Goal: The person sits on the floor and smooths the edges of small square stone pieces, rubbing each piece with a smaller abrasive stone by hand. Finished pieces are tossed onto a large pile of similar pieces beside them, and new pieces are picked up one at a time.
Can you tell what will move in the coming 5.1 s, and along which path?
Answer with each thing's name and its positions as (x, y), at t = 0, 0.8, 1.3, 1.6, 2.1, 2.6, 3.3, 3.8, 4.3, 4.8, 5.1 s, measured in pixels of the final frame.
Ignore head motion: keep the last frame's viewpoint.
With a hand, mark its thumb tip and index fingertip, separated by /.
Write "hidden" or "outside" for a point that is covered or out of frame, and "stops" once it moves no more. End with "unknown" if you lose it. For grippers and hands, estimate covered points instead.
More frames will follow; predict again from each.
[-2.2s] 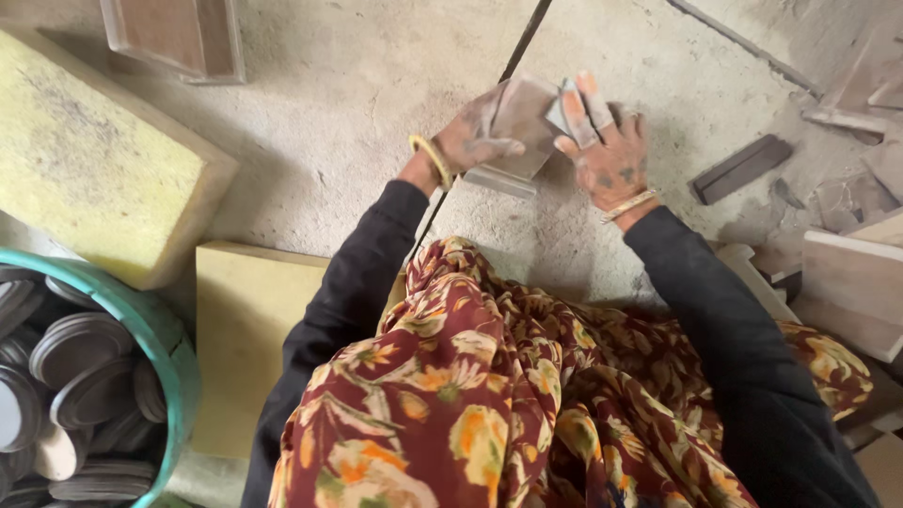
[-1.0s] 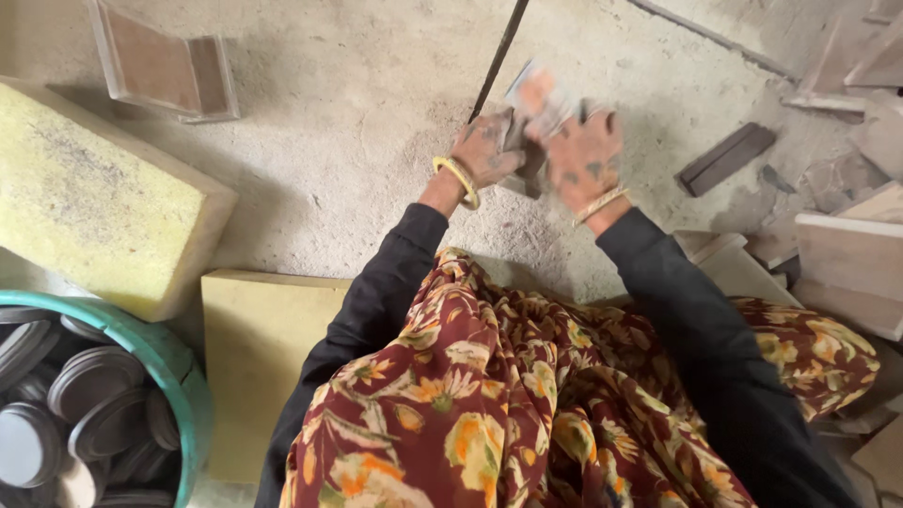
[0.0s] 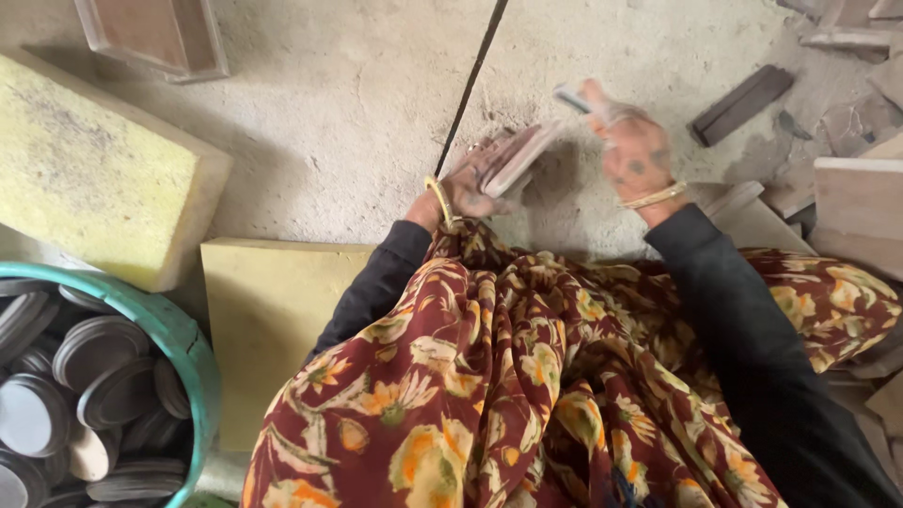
brown square piece with a crosswise base: (516, 161) (500, 127) (495, 139) (504, 140) (513, 138) (506, 128) (502, 129) (518, 92) (507, 105) (499, 105) (500, 109)
small pale blue-grey abrasive pad: (576, 99) (513, 157) (523, 88) (539, 169) (565, 184) (538, 104) (551, 116) (502, 65) (475, 54) (506, 124) (511, 142)
left hand: (521, 212)/(522, 151) (533, 188)/(523, 106) (540, 176)/(511, 94) (533, 174)/(504, 102) (536, 191)/(509, 92) (520, 163)/(496, 70) (512, 145)/(481, 87) (480, 119)/(470, 65) (422, 80)/(469, 54) (468, 83)/(476, 68) (474, 86)/(472, 68)
right hand: (598, 112)/(586, 81) (517, 194)/(513, 159) (510, 154)/(522, 108) (525, 210)/(541, 165) (571, 228)/(572, 190) (551, 154)/(537, 108) (541, 145)/(536, 107) (507, 107)/(513, 66) (465, 105)/(482, 46) (490, 153)/(516, 100) (495, 186)/(520, 132)

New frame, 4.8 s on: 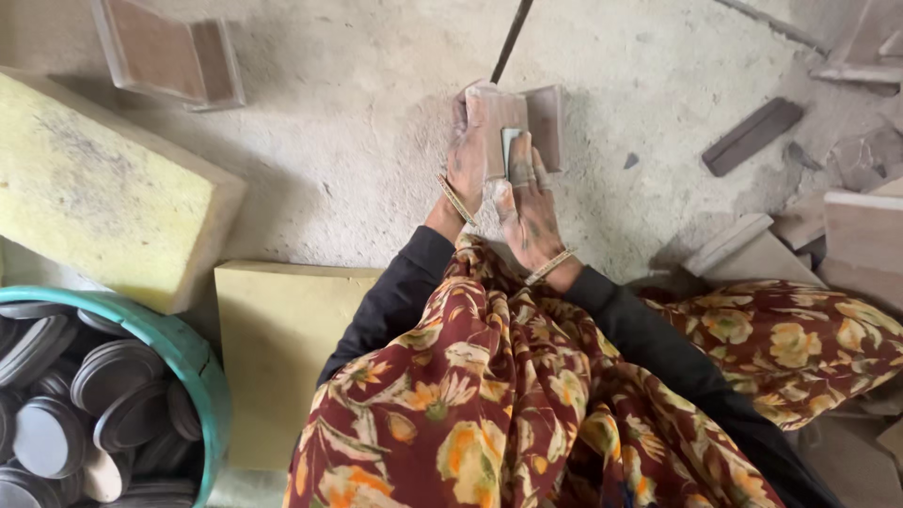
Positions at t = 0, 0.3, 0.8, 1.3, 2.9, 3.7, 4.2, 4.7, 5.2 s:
brown square piece with a crosswise base: (508, 127) (509, 132) (477, 135) (466, 124) (467, 130) (456, 127) (495, 128) (524, 126) (515, 126)
small pale blue-grey abrasive pad: (515, 148) (520, 165) (500, 129) (490, 136) (484, 131) (479, 125) (522, 79) (533, 94) (509, 121)
left hand: (478, 106)/(485, 91) (483, 110)/(482, 91) (471, 135)/(464, 102) (428, 95)/(440, 82) (454, 114)/(454, 83) (434, 102)/(438, 104) (503, 156)/(513, 134) (507, 171)/(505, 118) (502, 173)/(498, 151)
right hand: (498, 177)/(525, 124) (503, 207)/(528, 155) (473, 199)/(500, 139) (473, 184)/(477, 143) (472, 198)/(481, 195) (465, 174)/(477, 129) (511, 137)/(515, 91) (529, 158)/(534, 96) (525, 166)/(522, 122)

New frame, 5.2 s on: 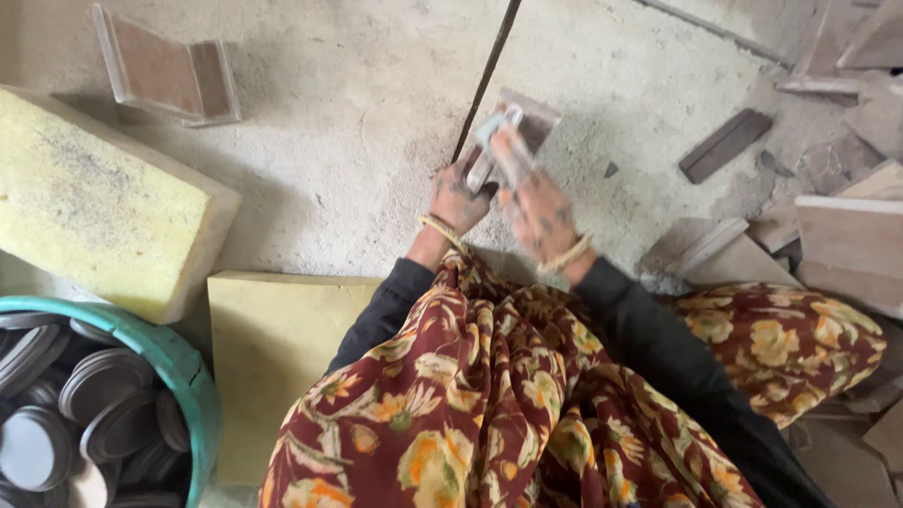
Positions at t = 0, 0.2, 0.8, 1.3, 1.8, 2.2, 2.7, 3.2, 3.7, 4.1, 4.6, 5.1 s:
brown square piece with a crosswise base: (502, 141) (499, 143) (501, 119) (496, 119) (505, 138) (493, 129) (496, 142) (532, 162) (529, 164) (531, 165) (519, 163) (504, 163)
small pale blue-grey abrasive pad: (495, 134) (508, 117) (477, 118) (465, 126) (523, 119) (508, 109) (493, 132) (523, 184) (552, 159) (530, 195) (535, 166) (503, 150)
left hand: (490, 186)/(486, 165) (491, 183)/(487, 152) (479, 168)/(471, 141) (480, 169)/(472, 149) (482, 180)/(479, 150) (484, 180)/(471, 141) (480, 191)/(478, 152) (510, 218)/(507, 151) (504, 213)/(499, 146) (503, 222)/(501, 151) (498, 212)/(490, 154) (501, 202)/(484, 164)
right hand: (512, 177)/(507, 135) (513, 174)/(507, 131) (494, 160)/(484, 117) (500, 164)/(483, 124) (522, 174)/(514, 157) (519, 160)/(513, 119) (506, 169)/(499, 146) (565, 211)/(546, 182) (562, 204)/(551, 185) (564, 221)/(536, 194) (556, 200)/(540, 172) (532, 192)/(521, 168)

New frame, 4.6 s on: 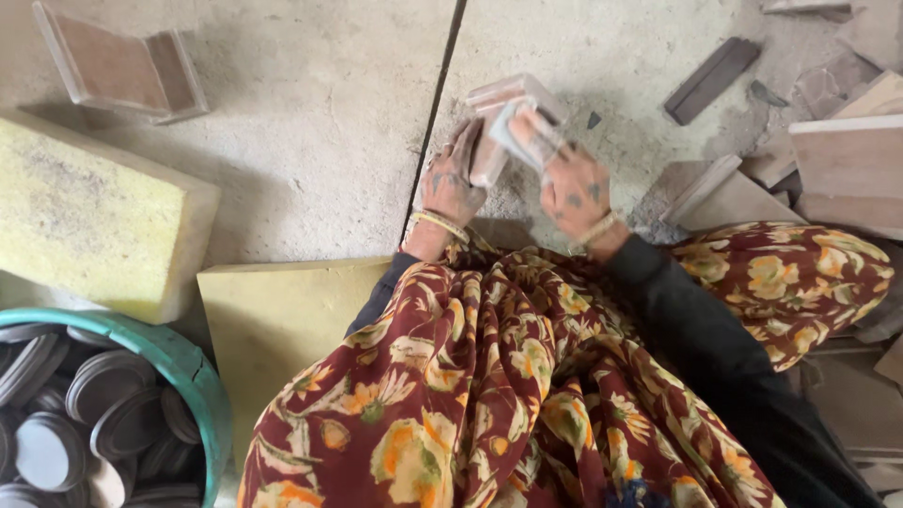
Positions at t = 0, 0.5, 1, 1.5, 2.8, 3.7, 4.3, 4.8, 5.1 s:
brown square piece with a crosswise base: (502, 127) (487, 128) (491, 125) (467, 129) (480, 122) (497, 111) (496, 130) (490, 114) (488, 119)
small pale blue-grey abrasive pad: (518, 127) (485, 115) (493, 107) (447, 172) (494, 96) (545, 133) (509, 128) (507, 138) (501, 108)
left hand: (486, 180)/(472, 121) (488, 169)/(466, 132) (488, 173)/(467, 146) (465, 180)/(460, 162) (468, 165)/(462, 116) (490, 161)/(478, 119) (488, 177)/(485, 149) (492, 165)/(481, 122) (495, 171)/(479, 127)
right hand: (544, 160)/(524, 133) (519, 156)/(505, 132) (524, 156)/(504, 130) (494, 185)/(480, 158) (531, 148)/(528, 137) (541, 163)/(547, 125) (531, 163)/(526, 146) (539, 170)/(520, 131) (521, 146)/(513, 114)

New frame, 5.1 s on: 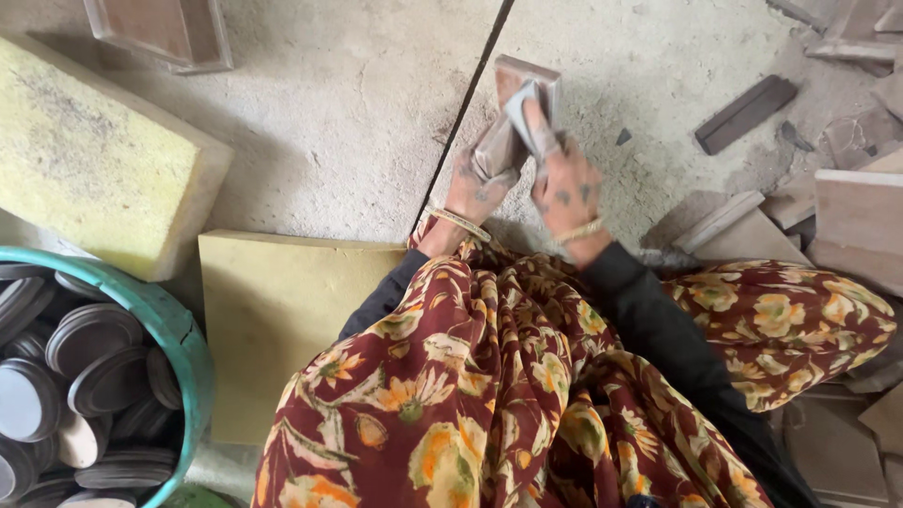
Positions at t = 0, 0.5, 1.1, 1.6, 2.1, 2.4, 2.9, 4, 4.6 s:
brown square piece with a crosswise base: (512, 120) (512, 119) (513, 119) (512, 119) (519, 114) (520, 113) (533, 122) (509, 122) (499, 115)
small pale blue-grey abrasive pad: (528, 110) (526, 94) (530, 90) (526, 97) (500, 148) (492, 150) (533, 127) (518, 151) (520, 120)
left hand: (512, 173)/(501, 126) (513, 176)/(503, 124) (514, 175)/(500, 127) (513, 173)/(506, 123) (518, 169)/(518, 135) (519, 170)/(518, 139) (528, 183)/(524, 142) (466, 168)/(477, 115) (460, 161)/(468, 112)
right hand: (541, 152)/(539, 118) (549, 150)/(549, 133) (551, 150)/(547, 135) (547, 160)/(548, 149) (540, 178)/(522, 136) (541, 187)/(523, 147) (563, 183)/(565, 162) (554, 190)/(538, 170) (551, 178)/(551, 159)

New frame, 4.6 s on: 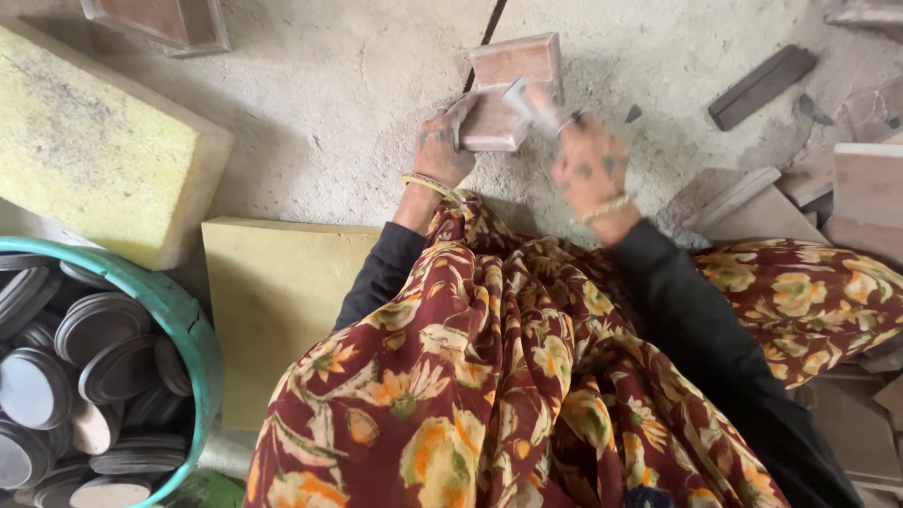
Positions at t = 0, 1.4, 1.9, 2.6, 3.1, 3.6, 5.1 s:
brown square piece with a crosswise base: (504, 96) (446, 90) (446, 90) (465, 90) (490, 94) (513, 93) (465, 100)
small pale blue-grey abrasive pad: (526, 100) (501, 99) (488, 107) (468, 88) (503, 50) (483, 42) (472, 47)
left hand: (464, 144)/(472, 93) (434, 85)/(408, 50) (430, 72)/(425, 49) (442, 75)/(455, 60) (468, 75)/(462, 60) (450, 52)/(504, 54) (444, 98)/(468, 74)
right hand: (558, 159)/(558, 140) (510, 148)/(526, 100) (495, 155)/(497, 99) (469, 135)/(465, 107) (493, 95)/(513, 44) (479, 124)/(485, 45) (471, 107)/(462, 45)

